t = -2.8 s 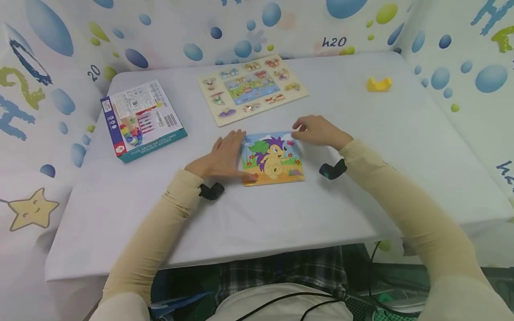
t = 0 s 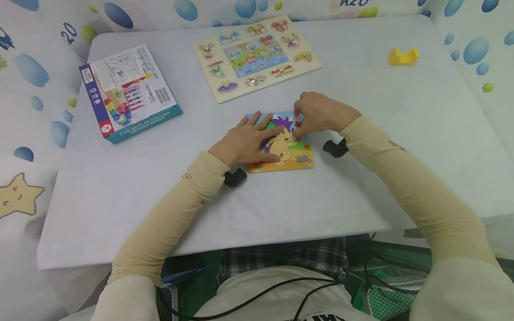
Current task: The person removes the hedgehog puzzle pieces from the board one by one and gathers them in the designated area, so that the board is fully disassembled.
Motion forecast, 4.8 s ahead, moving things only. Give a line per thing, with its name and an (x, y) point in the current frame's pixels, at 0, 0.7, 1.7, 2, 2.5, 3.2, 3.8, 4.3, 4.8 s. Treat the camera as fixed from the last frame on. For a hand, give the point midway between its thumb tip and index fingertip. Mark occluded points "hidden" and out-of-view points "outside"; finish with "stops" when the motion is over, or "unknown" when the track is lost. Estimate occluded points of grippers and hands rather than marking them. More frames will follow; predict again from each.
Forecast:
puzzle piece with cloud and pink butterfly: (297, 121) (297, 122) (296, 120) (295, 119) (296, 112) (366, 101) (364, 105) stops
right hand: (290, 127) (290, 127) (289, 125) (289, 126) (284, 119) (354, 102) (355, 99) (303, 116) (283, 126)

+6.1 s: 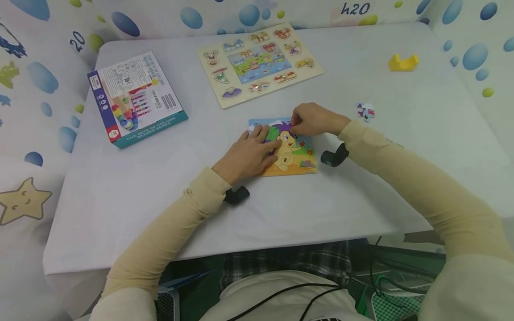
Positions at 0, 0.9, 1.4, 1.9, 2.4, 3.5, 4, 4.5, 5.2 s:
puzzle piece with purple spikes and green tab: (280, 128) (278, 126) (340, 107) (342, 110) (342, 110) (337, 112) (341, 111) stops
right hand: (286, 129) (282, 118) (343, 105) (346, 108) (344, 108) (328, 104) (269, 131) (267, 120) (267, 120)

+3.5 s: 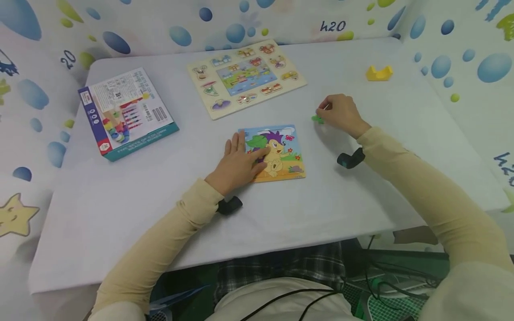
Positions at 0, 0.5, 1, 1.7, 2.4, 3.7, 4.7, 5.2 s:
puzzle piece with sky and green treetop: (255, 139) (255, 139) (255, 139) (253, 138) (253, 137) (260, 123) (296, 114) (294, 117)
right hand: (312, 112) (258, 138) (255, 127) (255, 128) (256, 122) (261, 118) (296, 113) (296, 113)

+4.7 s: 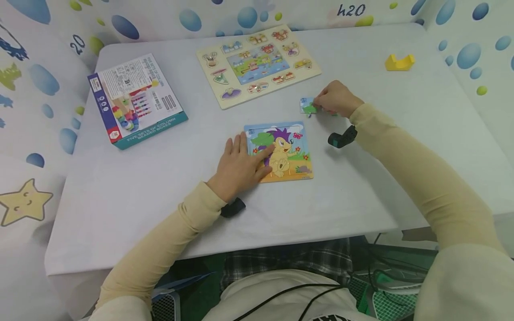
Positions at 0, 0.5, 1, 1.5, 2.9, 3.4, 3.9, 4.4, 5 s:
puzzle piece with red flower and purple spikes: (259, 149) (259, 149) (259, 149) (259, 149) (253, 155) (256, 157) (259, 156) (278, 143) (317, 136)
left hand: (266, 157) (265, 157) (266, 157) (254, 148) unknown
right hand: (309, 105) (308, 105) (309, 105) (274, 118) (245, 152) (246, 147) (252, 140) (272, 129) (306, 123)

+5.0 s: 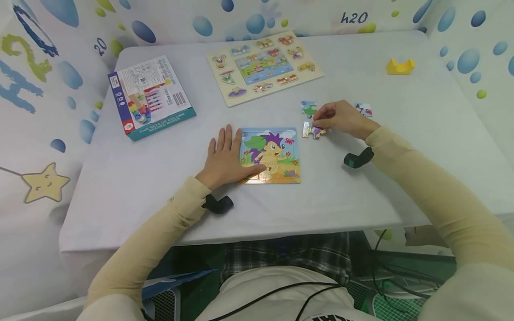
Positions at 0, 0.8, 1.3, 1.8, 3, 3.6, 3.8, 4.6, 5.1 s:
puzzle piece with yellow hedgehog body: (271, 154) (271, 154) (271, 154) (271, 154) (249, 139) stops
hedgehog puzzle board: (270, 155) (270, 155) (270, 155) (270, 155) (256, 139) stops
right hand: (307, 122) (305, 127) (265, 147) (259, 151) (251, 135) (252, 128) (252, 130) (252, 127) (247, 128)

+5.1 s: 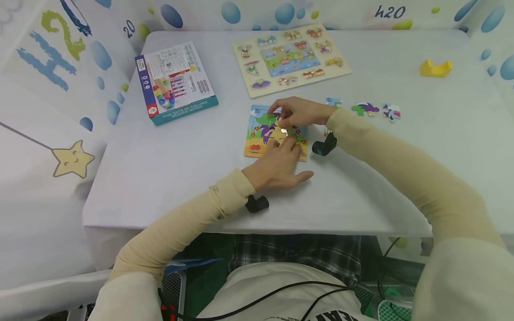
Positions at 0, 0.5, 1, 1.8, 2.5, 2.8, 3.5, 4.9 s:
puzzle piece with yellow hedgehog body: (279, 131) (279, 132) (280, 130) (279, 129) (321, 123) (371, 133) (373, 138) hidden
left hand: (298, 163) (298, 162) (297, 161) (297, 162) (294, 154) (295, 156) (293, 155) (290, 155)
right hand: (269, 121) (272, 122) (271, 122) (269, 119) (314, 106) (363, 117) (365, 127) (293, 131)

